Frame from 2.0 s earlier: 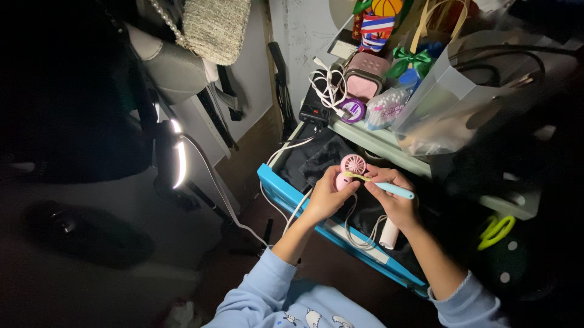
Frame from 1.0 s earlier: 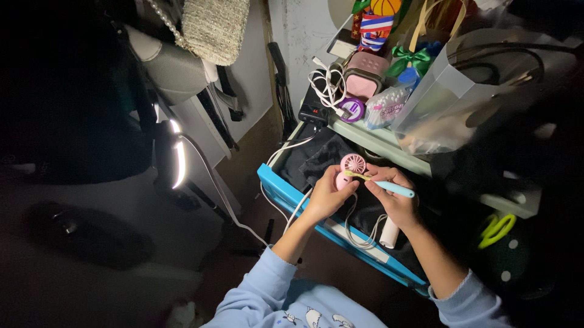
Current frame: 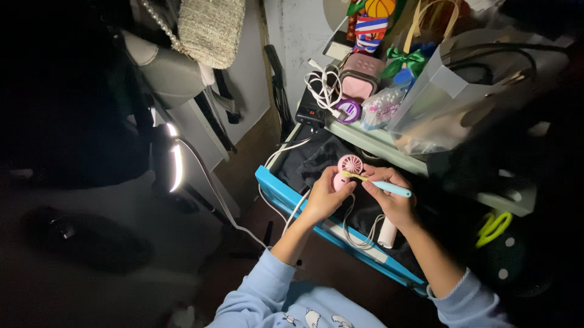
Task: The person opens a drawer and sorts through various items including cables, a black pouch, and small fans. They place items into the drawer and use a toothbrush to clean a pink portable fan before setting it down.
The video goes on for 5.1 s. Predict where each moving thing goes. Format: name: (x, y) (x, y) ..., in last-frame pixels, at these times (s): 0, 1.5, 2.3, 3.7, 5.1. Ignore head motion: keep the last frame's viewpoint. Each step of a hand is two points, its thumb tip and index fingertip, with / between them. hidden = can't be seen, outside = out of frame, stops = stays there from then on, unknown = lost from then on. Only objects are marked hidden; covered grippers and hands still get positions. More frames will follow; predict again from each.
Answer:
pink portable fan: (347, 171) (346, 172) (346, 172) (346, 173) (332, 170)
blue and yellow toothbrush: (378, 184) (378, 182) (382, 181) (382, 180) (365, 197)
left hand: (353, 185)/(345, 172) (353, 183)/(345, 172) (352, 183)/(344, 172) (351, 182)/(345, 172) (337, 177)/(322, 159)
right hand: (366, 185)/(370, 180) (367, 184)/(369, 178) (371, 180)/(374, 175) (370, 180)/(373, 175) (359, 165)/(356, 159)

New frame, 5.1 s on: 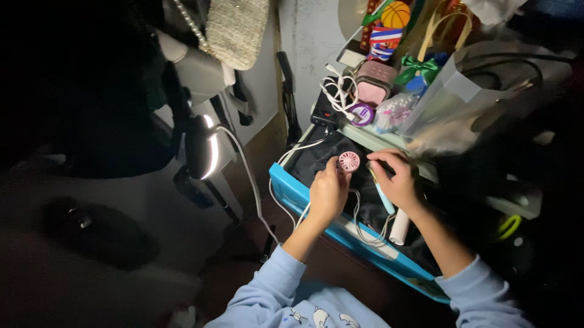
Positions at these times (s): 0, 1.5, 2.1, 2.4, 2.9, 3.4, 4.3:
ring light on a stand: (203, 147) (203, 147) (210, 149) (219, 147) (202, 145) (209, 140) (216, 138)
left hand: (350, 175)/(336, 156) (348, 186)/(343, 184) (349, 187)/(344, 176) (353, 187)/(348, 177) (355, 186)/(350, 176) (355, 185)/(349, 178) (358, 189)/(352, 184)
right hand: (373, 162)/(371, 156) (235, 179)/(222, 133) (207, 173)/(198, 149) (214, 161)/(209, 144) (219, 150)/(218, 139) (224, 146)/(225, 137) (224, 145)/(229, 136)

